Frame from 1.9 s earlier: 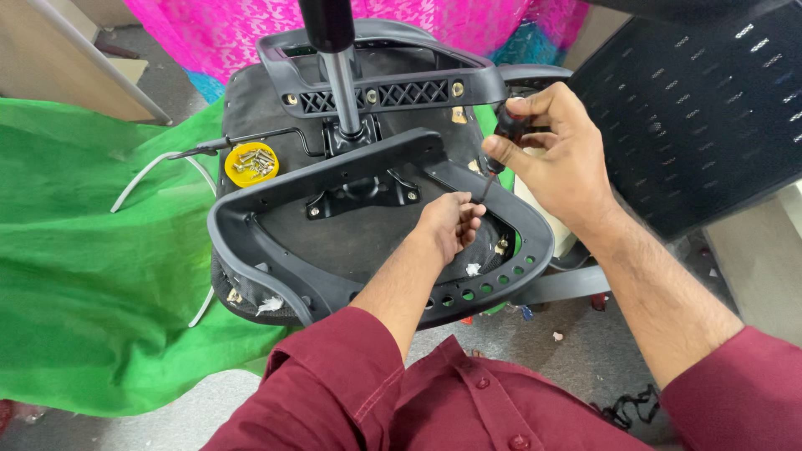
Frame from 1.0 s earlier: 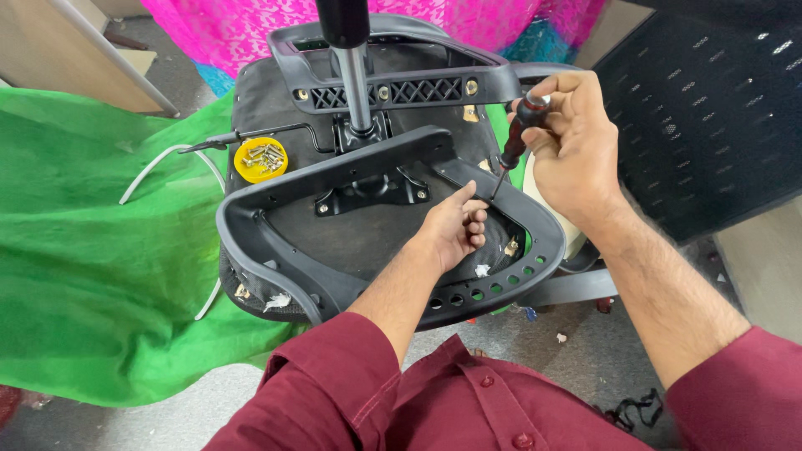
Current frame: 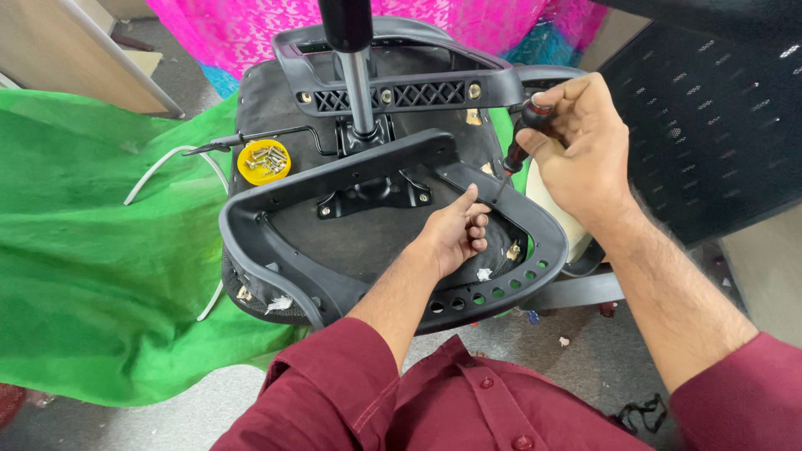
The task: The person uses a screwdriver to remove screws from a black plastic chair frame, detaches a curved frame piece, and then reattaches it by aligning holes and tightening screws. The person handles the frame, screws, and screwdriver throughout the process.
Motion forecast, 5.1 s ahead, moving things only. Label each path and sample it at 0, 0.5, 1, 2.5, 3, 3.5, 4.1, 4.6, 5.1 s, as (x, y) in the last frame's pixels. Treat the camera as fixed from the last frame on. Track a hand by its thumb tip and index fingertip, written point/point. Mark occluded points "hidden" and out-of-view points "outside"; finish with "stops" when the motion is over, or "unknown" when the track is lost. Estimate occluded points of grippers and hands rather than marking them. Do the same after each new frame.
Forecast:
red and black screwdriver: (518, 152) (516, 151) (515, 154) (516, 148) (530, 144) (540, 158) (534, 170) (532, 175) (534, 178)
left hand: (474, 185)/(493, 209) (473, 186)/(493, 209) (473, 188)/(493, 208) (474, 186)/(493, 208) (485, 198)/(489, 211) (487, 202)/(487, 193) (484, 197)/(479, 199) (481, 203)/(477, 199) (478, 199)/(471, 203)
right hand: (523, 135)/(544, 100) (522, 135)/(529, 101) (519, 132)/(533, 100) (520, 141)/(532, 93) (543, 135)/(575, 83) (540, 155)/(572, 102) (530, 172)/(556, 126) (529, 174)/(548, 131) (530, 177)/(552, 133)

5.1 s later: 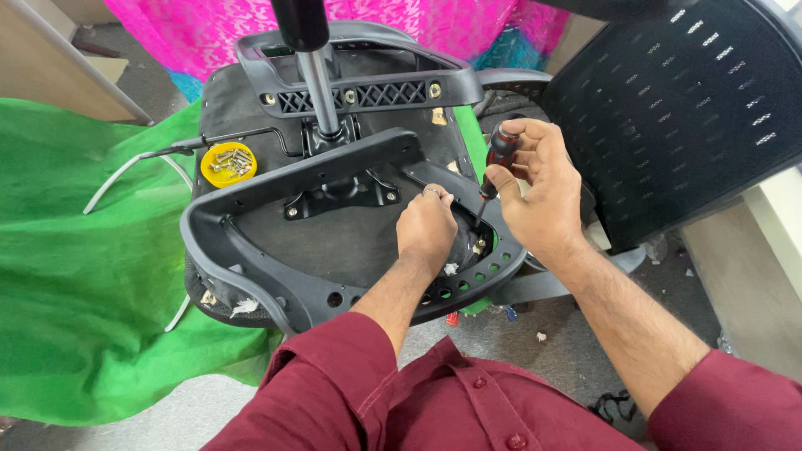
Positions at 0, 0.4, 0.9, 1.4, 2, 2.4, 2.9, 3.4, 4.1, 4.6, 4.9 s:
red and black screwdriver: (494, 173) (492, 174) (494, 172) (480, 173) (398, 171) (395, 169) (391, 171) (395, 172) (495, 137) (534, 146) (515, 149)
black plastic armrest frame: (315, 170) (315, 170) (315, 170) (315, 170) (315, 170) (315, 170) (315, 170) (315, 170) (320, 171) (325, 170) (330, 179)
left hand: (447, 196)/(442, 201) (437, 190)/(435, 196) (446, 201)/(430, 189) (431, 192)/(430, 196) (316, 167)/(318, 171) (223, 148)/(221, 155) (230, 149)/(227, 150) (382, 203)/(373, 194) (417, 182)/(403, 171) (421, 162)/(418, 170) (434, 182)/(426, 185)
right hand: (491, 172)/(509, 129) (488, 171)/(504, 127) (491, 170)/(508, 127) (476, 173)/(487, 130) (395, 162)/(406, 121) (391, 166)/(406, 125) (391, 165)/(405, 123) (388, 180)/(406, 123) (486, 144)/(530, 86) (522, 150)/(579, 96) (504, 151)/(555, 99)

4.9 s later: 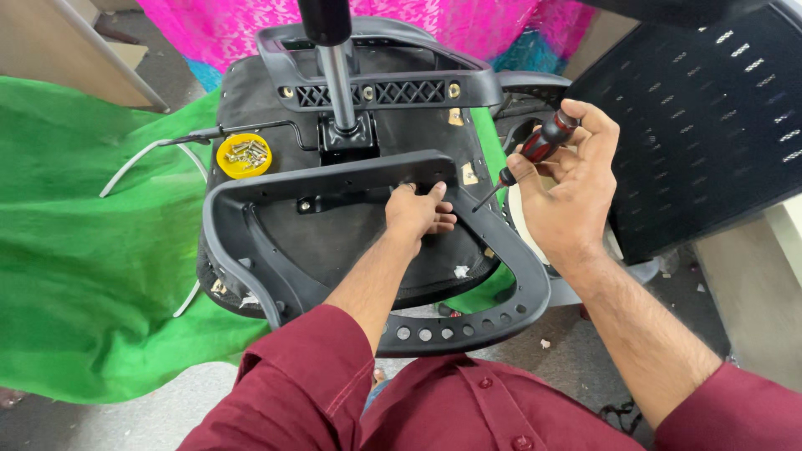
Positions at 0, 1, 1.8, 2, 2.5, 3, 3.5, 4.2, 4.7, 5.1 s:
red and black screwdriver: (526, 157) (457, 152) (436, 148) (436, 148) (435, 148) (426, 151) (434, 149) (440, 146) stops
black plastic armrest frame: (338, 179) (326, 192) (320, 192) (319, 191) (318, 190) (317, 191) (319, 189) stops
left hand: (441, 185)/(433, 187) (418, 188)/(400, 194) (414, 187)/(410, 194) (414, 185)/(409, 194) (413, 186)/(395, 192) (413, 186)/(397, 191) (414, 188)/(417, 198) stops
right hand: (516, 158)/(569, 108) (448, 162)/(482, 111) (415, 164)/(452, 111) (415, 164)/(453, 111) (415, 164)/(449, 111) (425, 161)/(432, 115) (431, 147)/(449, 108) (449, 143)/(452, 102) (442, 148)/(453, 110) (455, 140)/(456, 99)

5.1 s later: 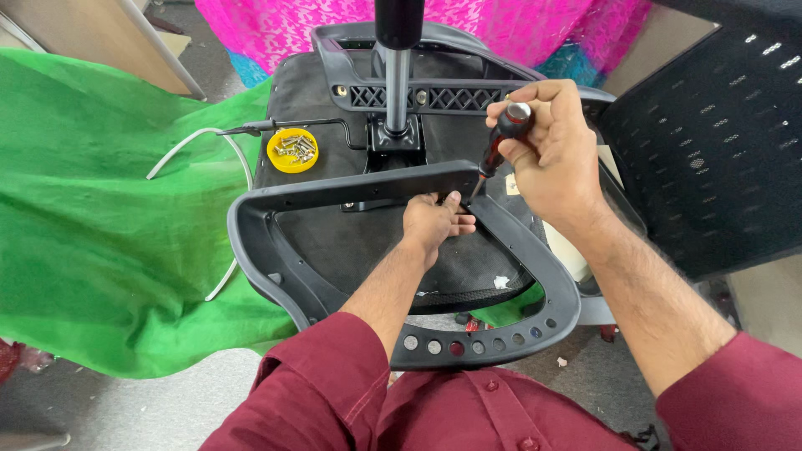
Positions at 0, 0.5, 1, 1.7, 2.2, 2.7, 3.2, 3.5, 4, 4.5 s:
red and black screwdriver: (496, 148) (494, 149) (488, 154) (494, 151) (495, 150) (489, 152) (486, 153) (488, 153) (489, 150) (511, 162)
left hand: (455, 192)/(456, 200) (454, 190)/(458, 200) (454, 192)/(458, 201) (454, 192)/(458, 199) (454, 197)/(455, 196) (458, 204)/(450, 196) (457, 204)/(449, 195) (458, 204)/(447, 195) (454, 203)/(449, 194) (470, 201)/(453, 194)
right hand: (508, 145)/(517, 104) (504, 146)/(511, 100) (496, 153)/(505, 114) (501, 144)/(517, 108) (505, 144)/(520, 105) (491, 147)/(512, 111) (496, 143)/(505, 106) (494, 139)/(502, 107) (506, 140)/(510, 104) (523, 151)/(532, 113)

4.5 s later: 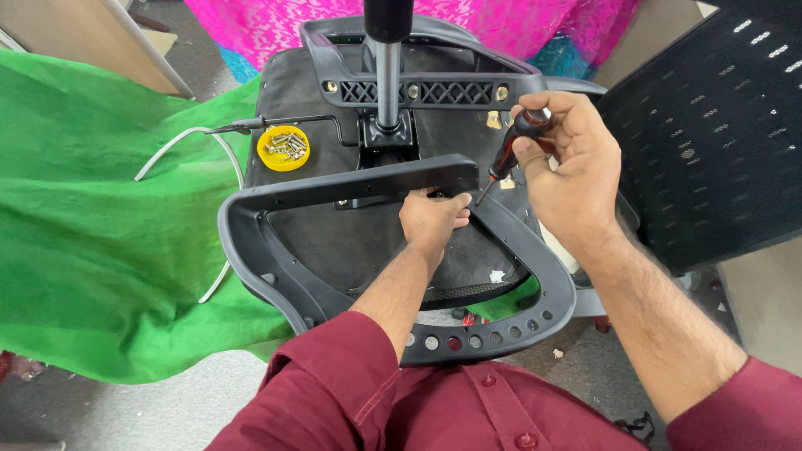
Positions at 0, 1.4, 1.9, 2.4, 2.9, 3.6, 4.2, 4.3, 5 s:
red and black screwdriver: (508, 154) (541, 195) (441, 222) (396, 230) (429, 255) stops
black plastic armrest frame: (357, 183) (364, 186) (364, 186) (364, 186) (363, 176) (367, 179) (358, 173) (359, 171) (349, 108)
left hand: (467, 196)/(449, 189) (451, 197)/(446, 201) (300, 150)/(292, 152) (280, 139)/(276, 140) (402, 210)/(401, 200) (524, 324)/(487, 285) (507, 349)/(500, 299) (508, 345)/(500, 292) (504, 324)/(492, 268)
right hand: (519, 143)/(527, 104) (512, 180)/(520, 151) (467, 204)/(479, 190) (437, 238)/(451, 212) (492, 234)/(516, 200) (510, 231)/(523, 189) (515, 200)/(514, 173) (531, 189)/(519, 179) (558, 200)/(544, 154)

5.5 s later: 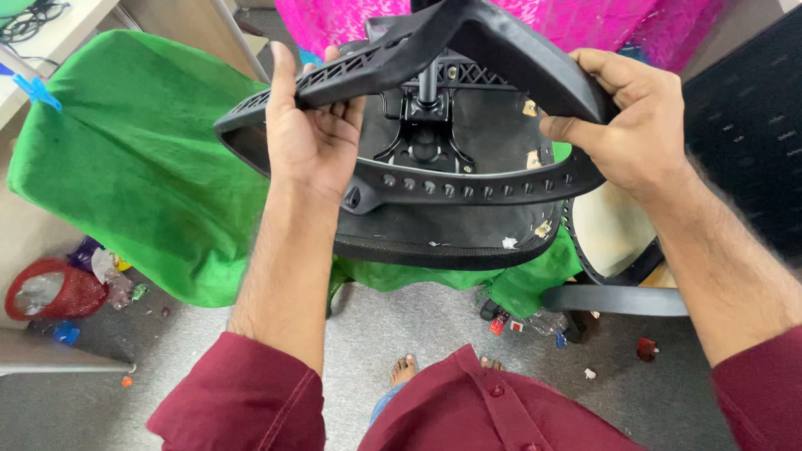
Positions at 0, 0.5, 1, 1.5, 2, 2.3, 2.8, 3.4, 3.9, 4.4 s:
black plastic armrest frame: (351, 78) (404, 190) (435, 240) (445, 254) (452, 258) (454, 256) (447, 247) (420, 223) (425, 236) (422, 238)
left hand: (273, 46)/(316, 54) (401, 185)/(381, 151) (412, 234)/(404, 202) (373, 240)/(351, 209) (367, 207)/(331, 188) (366, 201)/(338, 180) (387, 192)/(359, 167) (336, 133)/(335, 128) (325, 146)/(328, 139) (328, 147)/(327, 142)
right hand: (544, 128)/(550, 84) (582, 133)/(603, 127) (591, 195)/(600, 178) (608, 200)/(595, 184) (596, 188)/(592, 173) (489, 181)/(497, 168) (412, 156)/(411, 160) (380, 125)/(381, 131) (379, 141)/(385, 160) (338, 163)/(338, 149)

